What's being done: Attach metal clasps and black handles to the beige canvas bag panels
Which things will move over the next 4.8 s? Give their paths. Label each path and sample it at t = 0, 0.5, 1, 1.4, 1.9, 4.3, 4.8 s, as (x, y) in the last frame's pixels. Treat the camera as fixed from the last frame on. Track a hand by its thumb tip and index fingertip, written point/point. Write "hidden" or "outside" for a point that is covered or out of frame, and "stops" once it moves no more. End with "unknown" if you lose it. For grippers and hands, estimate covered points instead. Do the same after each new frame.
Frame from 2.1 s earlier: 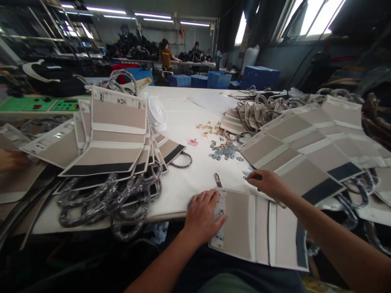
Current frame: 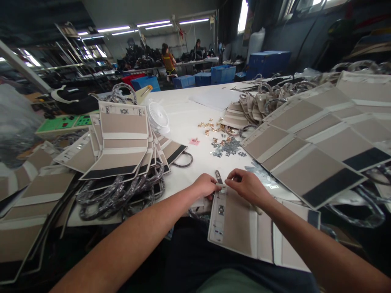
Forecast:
beige canvas bag panel: (261, 230) (259, 226) (258, 226) (256, 223) hidden hidden hidden
beige canvas bag panel: (298, 161) (298, 161) (298, 161) (298, 161) (298, 161) (298, 161) (285, 161)
tape-wrapped hand tool: (249, 196) (238, 184) (226, 177) (226, 177) (214, 175) (274, 165) (300, 133)
small silver metal plate: (223, 190) (226, 193) (228, 196) (228, 193) hidden hidden hidden
right hand: (227, 181)/(229, 183) (250, 163)/(249, 178) (223, 164)/(228, 180) (219, 165)/(226, 178) (204, 173)/(212, 185) (258, 161)/(253, 165) (294, 138)/(295, 136)

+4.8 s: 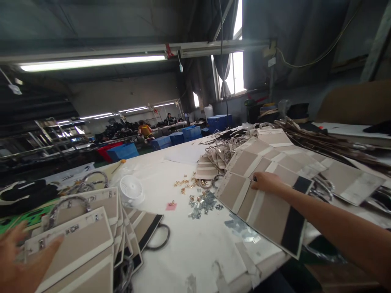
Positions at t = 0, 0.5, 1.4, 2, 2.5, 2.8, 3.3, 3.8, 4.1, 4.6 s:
beige canvas bag panel: (260, 208) (240, 264) outside outside outside outside outside outside outside outside
tape-wrapped hand tool: (257, 179) (278, 206) outside (241, 257) (248, 268) (246, 272) (245, 281) (242, 277) hidden hidden
right hand: (254, 185)/(255, 182) (254, 219)/(253, 211) outside (231, 259)/(225, 248) (240, 269)/(236, 259) (234, 268)/(231, 262) (235, 274)/(229, 271) (233, 272)/(231, 272) (235, 274)/(229, 269) (232, 257)/(230, 259)

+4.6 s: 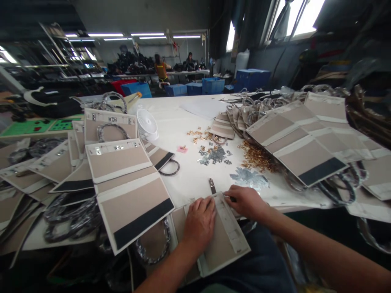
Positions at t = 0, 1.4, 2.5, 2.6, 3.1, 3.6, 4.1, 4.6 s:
left hand: (213, 211)/(216, 200) (214, 213)/(215, 199) (215, 203)/(216, 203) stops
right hand: (228, 195)/(225, 195) (218, 200)/(217, 201) (223, 197)/(221, 199) (223, 197)/(220, 199) (225, 200)/(223, 203) (223, 199)/(223, 205) (223, 200)/(224, 205) (223, 198)/(223, 199)

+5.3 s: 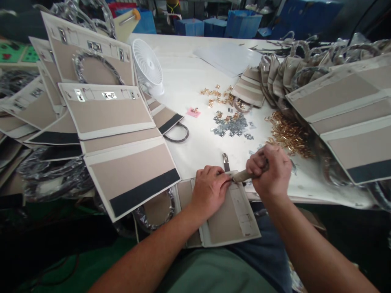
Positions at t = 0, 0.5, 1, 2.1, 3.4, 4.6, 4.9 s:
beige canvas bag panel: (195, 213) (196, 217) (196, 220) (196, 217) (199, 215) (214, 243) (222, 233)
tape-wrapped hand tool: (249, 172) (250, 179) (235, 182) (252, 176) (253, 250) (248, 237) (266, 228)
left hand: (231, 183)/(231, 180) (224, 179)/(220, 177) (222, 179)/(220, 179) (225, 179)/(221, 177) (231, 247)/(240, 206) (199, 264)/(233, 248) (233, 255)/(252, 225)
right hand: (263, 147)/(266, 161) (247, 158)/(248, 176) (218, 179)/(228, 191) (244, 162)/(252, 179) (249, 216)/(239, 207) (234, 226)/(223, 233) (253, 221)/(244, 213)

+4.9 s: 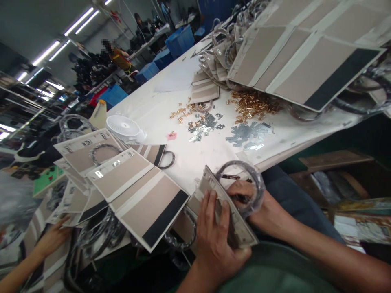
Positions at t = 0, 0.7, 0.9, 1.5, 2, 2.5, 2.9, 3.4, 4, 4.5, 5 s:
beige canvas bag panel: (211, 220) (203, 210) (203, 209) (200, 209) (203, 211) stops
tape-wrapped hand tool: (242, 199) hidden hidden hidden hidden hidden (218, 132) (198, 133) (228, 174) (230, 175) (229, 172)
small silver metal plate: hidden hidden hidden hidden hidden hidden hidden (197, 140) (224, 184) stops
left hand: (240, 234)/(227, 202) (239, 221)/(235, 190) (241, 219)/(235, 189) (240, 221)/(232, 188) (242, 223)/(233, 190) (244, 223)/(234, 189) (244, 225)/(233, 189) (244, 224)/(231, 188) (245, 222)/(237, 190) (246, 222)/(234, 187) (246, 222)/(233, 189)
right hand: (228, 199)/(223, 196) (232, 193)/(232, 189) (238, 192)/(235, 188) (237, 172)/(236, 169) (227, 158)/(228, 160) (205, 156)/(201, 158) (213, 139)/(213, 137) (198, 141)/(199, 139) (226, 185)/(225, 187) (229, 183)/(228, 185) (223, 181)/(228, 181)

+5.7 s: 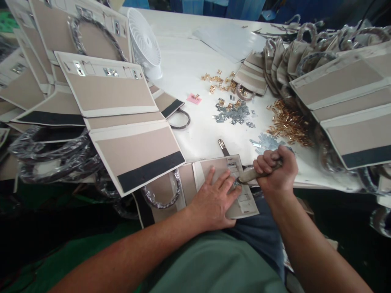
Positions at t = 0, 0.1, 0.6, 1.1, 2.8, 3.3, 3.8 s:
beige canvas bag panel: (195, 194) (196, 193) (196, 194) (196, 194) (196, 193) (195, 196) (224, 233)
tape-wrapped hand tool: (257, 171) (255, 173) (258, 172) (254, 174) (256, 178) (265, 179) (300, 251)
left hand: (238, 220)/(242, 188) (238, 220)/(242, 188) (238, 222)/(242, 189) (238, 221)/(242, 189) (238, 223)/(240, 193) (237, 223)/(239, 193) (260, 259)/(285, 243)
right hand: (280, 145)/(278, 161) (274, 148)/(272, 165) (282, 149)/(279, 162) (277, 149)/(271, 166) (263, 164)/(261, 185) (253, 166)/(252, 186) (282, 258)/(285, 204)

